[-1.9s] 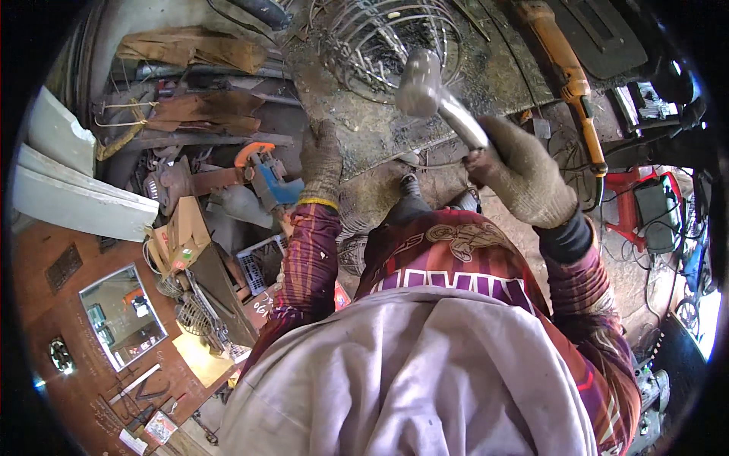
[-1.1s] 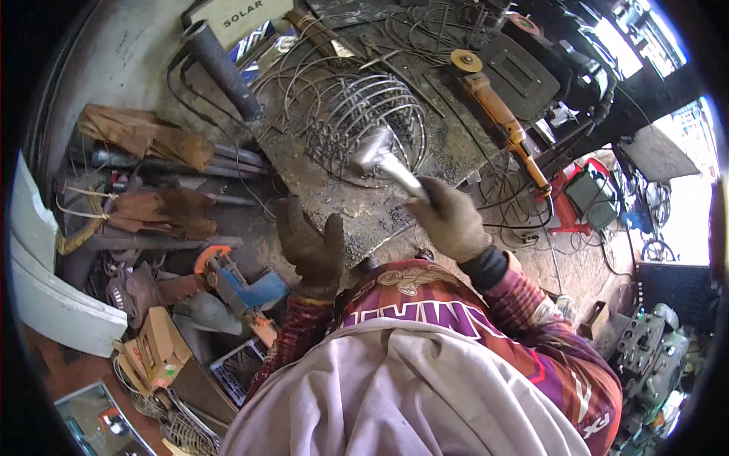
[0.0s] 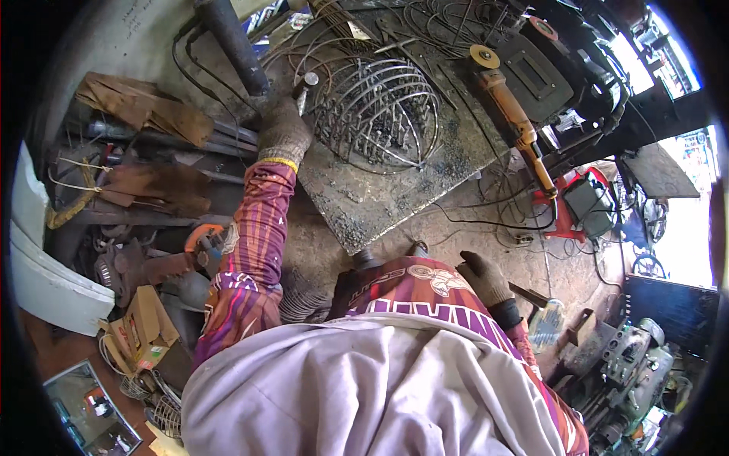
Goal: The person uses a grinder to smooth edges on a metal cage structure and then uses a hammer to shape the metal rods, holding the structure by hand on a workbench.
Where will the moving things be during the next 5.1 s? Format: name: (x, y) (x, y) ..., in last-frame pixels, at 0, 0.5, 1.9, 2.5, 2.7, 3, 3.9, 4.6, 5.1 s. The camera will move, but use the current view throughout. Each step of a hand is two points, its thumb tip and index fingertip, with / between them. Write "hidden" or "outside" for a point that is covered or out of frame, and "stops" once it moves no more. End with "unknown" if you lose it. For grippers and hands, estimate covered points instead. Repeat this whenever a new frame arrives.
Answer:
steel hammer with a shiny metal handle: (300, 103) (305, 118) (307, 132) stops
left hand: (300, 117)/(288, 108) (302, 122)/(293, 119) (605, 322)/(624, 302) (637, 284)/(646, 271) (639, 276)/(646, 264) (629, 265)/(633, 246) (404, 190)/(395, 180) (408, 203)/(405, 192) (401, 201)/(396, 192)
right hand: (460, 267)/(464, 254) (458, 250)/(462, 235) (487, 203)/(476, 190) (526, 191)/(512, 177) (522, 179)/(506, 162) (514, 173)/(499, 157) (474, 181)/(464, 168) (450, 137)/(447, 131) (444, 144)/(438, 135)

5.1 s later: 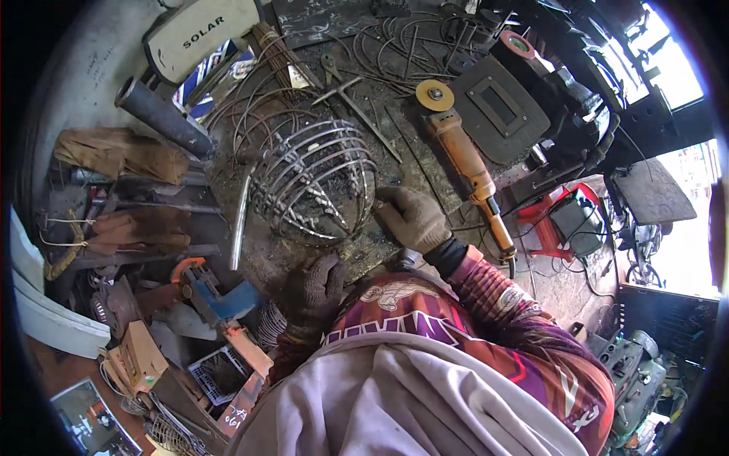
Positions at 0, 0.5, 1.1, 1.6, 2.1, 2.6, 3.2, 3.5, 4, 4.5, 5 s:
curved rusty metal rod: hidden hidden hidden hidden hidden hidden hidden (255, 102) (252, 67) (243, 84) (318, 183)
left hand: (339, 270)/(335, 260) (335, 268)/(333, 256) (337, 265)/(334, 256) (341, 264)/(336, 255) (339, 265)/(335, 253) (337, 264)/(332, 254) (223, 175)/(218, 163) (258, 124)/(254, 117) (243, 85)/(237, 77) (233, 107)/(235, 109) (318, 192)/(316, 171)
right hand: (383, 209)/(381, 195) (383, 207)/(382, 193) (385, 205)/(383, 193) (384, 205)/(381, 192) (383, 204)/(382, 192) (381, 206)/(381, 192) (384, 205)/(383, 193) (385, 207)/(384, 194) (385, 210)/(382, 198) (393, 196)/(392, 179) (375, 172)/(374, 158)

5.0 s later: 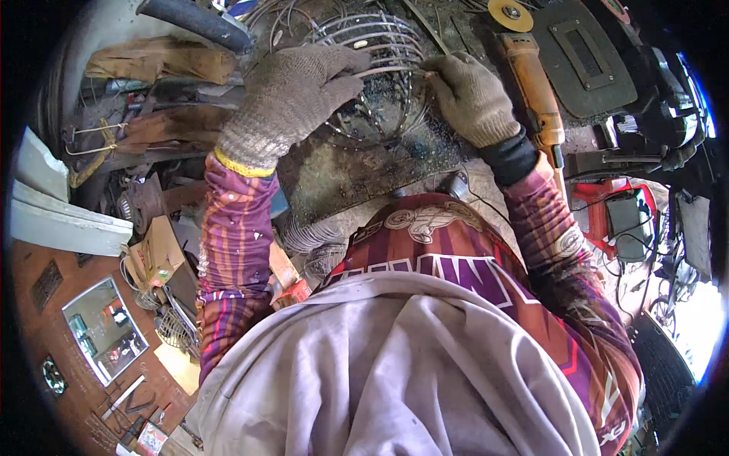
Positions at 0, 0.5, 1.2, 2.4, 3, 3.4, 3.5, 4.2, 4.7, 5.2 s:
curved rusty metal rod: (359, 75) (348, 81) (355, 90) outside outside outside outside outside outside outside
left hand: (355, 82)/(358, 61) (310, 148)/(302, 138) (329, 124)/(299, 103) (292, 8)/(283, 8) outside/(242, 0) outside outside outside outside outside
right hand: (431, 77)/(433, 63) (437, 81)/(437, 69) (454, 86)/(452, 76) (441, 127)/(445, 109) (439, 124)/(441, 108) (437, 126)/(441, 110) (437, 125)/(440, 109) (436, 132)/(440, 113) (438, 138)/(438, 115) (435, 141)/(437, 119)

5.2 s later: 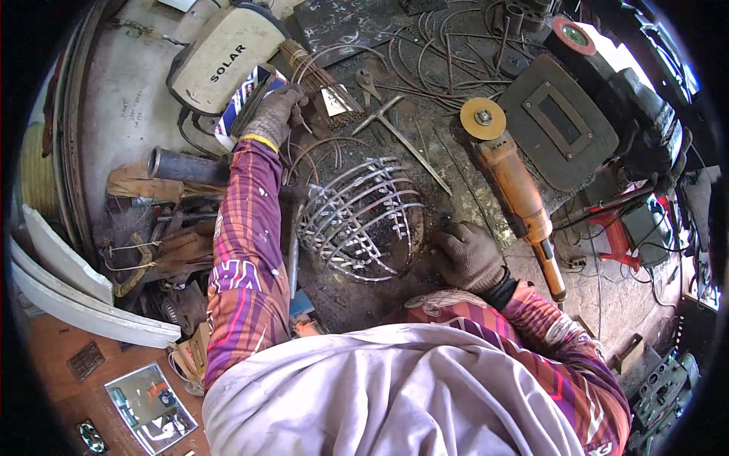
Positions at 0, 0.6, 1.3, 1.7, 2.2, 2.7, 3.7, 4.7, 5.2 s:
curved rusty metal rod: (313, 57) (296, 38) (324, 39) (332, 41) (342, 45) stops
curved steel rod: hidden hidden hidden hidden hidden (406, 77) (333, 4) (370, 230) (369, 231)
left hand: (301, 89)/(305, 89) (282, 58)/(284, 61) (303, 59)/(300, 57) (365, 54)/(364, 44) (403, 80)/(416, 73) (388, 88)/(408, 80) (309, 26)/(314, 25) (347, 259)/(349, 239) (351, 252)/(352, 235)

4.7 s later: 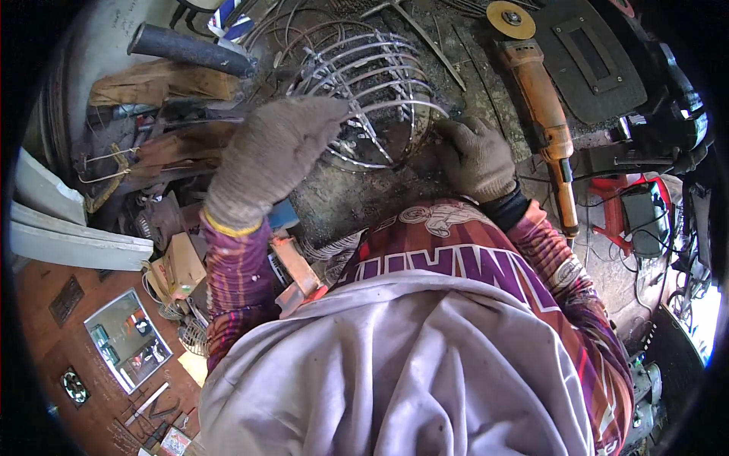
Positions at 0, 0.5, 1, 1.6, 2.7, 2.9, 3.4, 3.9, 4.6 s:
curved steel rod: (367, 108) (365, 112) outside (299, 17) hidden hidden (316, 14) (316, 14) hidden
curved steel rod: hidden hidden hidden hidden outside outside outside outside (350, 109)
left hand: (336, 126)/(341, 106) (342, 128)/(345, 108) (275, 7)/(280, 1) (274, 34)/(273, 27) outside outside outside outside (332, 132)/(332, 118)
right hand: (442, 145)/(441, 126) (440, 144)/(441, 125) (440, 147)/(440, 128) (441, 152)/(443, 132) (432, 167)/(433, 144) (429, 165)/(438, 148) (433, 161)/(435, 139) (434, 159)/(435, 136) (433, 105)/(432, 87)

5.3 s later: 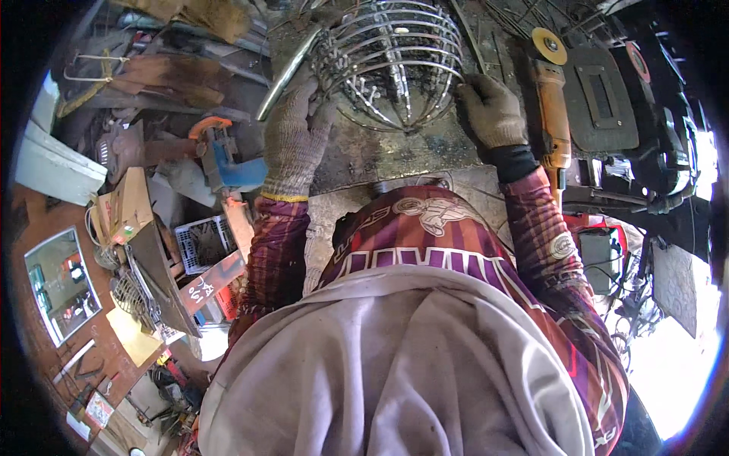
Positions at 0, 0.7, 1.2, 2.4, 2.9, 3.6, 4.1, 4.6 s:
curved steel rod: (382, 66) (390, 57) (386, 65) (406, 76) (390, 71) outside outside hidden
left hand: (330, 104)/(312, 81) (318, 110)/(317, 101) (332, 117)/(325, 109) (333, 112)/(329, 109) (335, 113)/(326, 113) outside outside outside
right hand: (462, 85)/(466, 80) (504, 81)/(497, 72) (465, 91)/(470, 83) (456, 101)/(458, 91) (465, 97)/(469, 84) stops

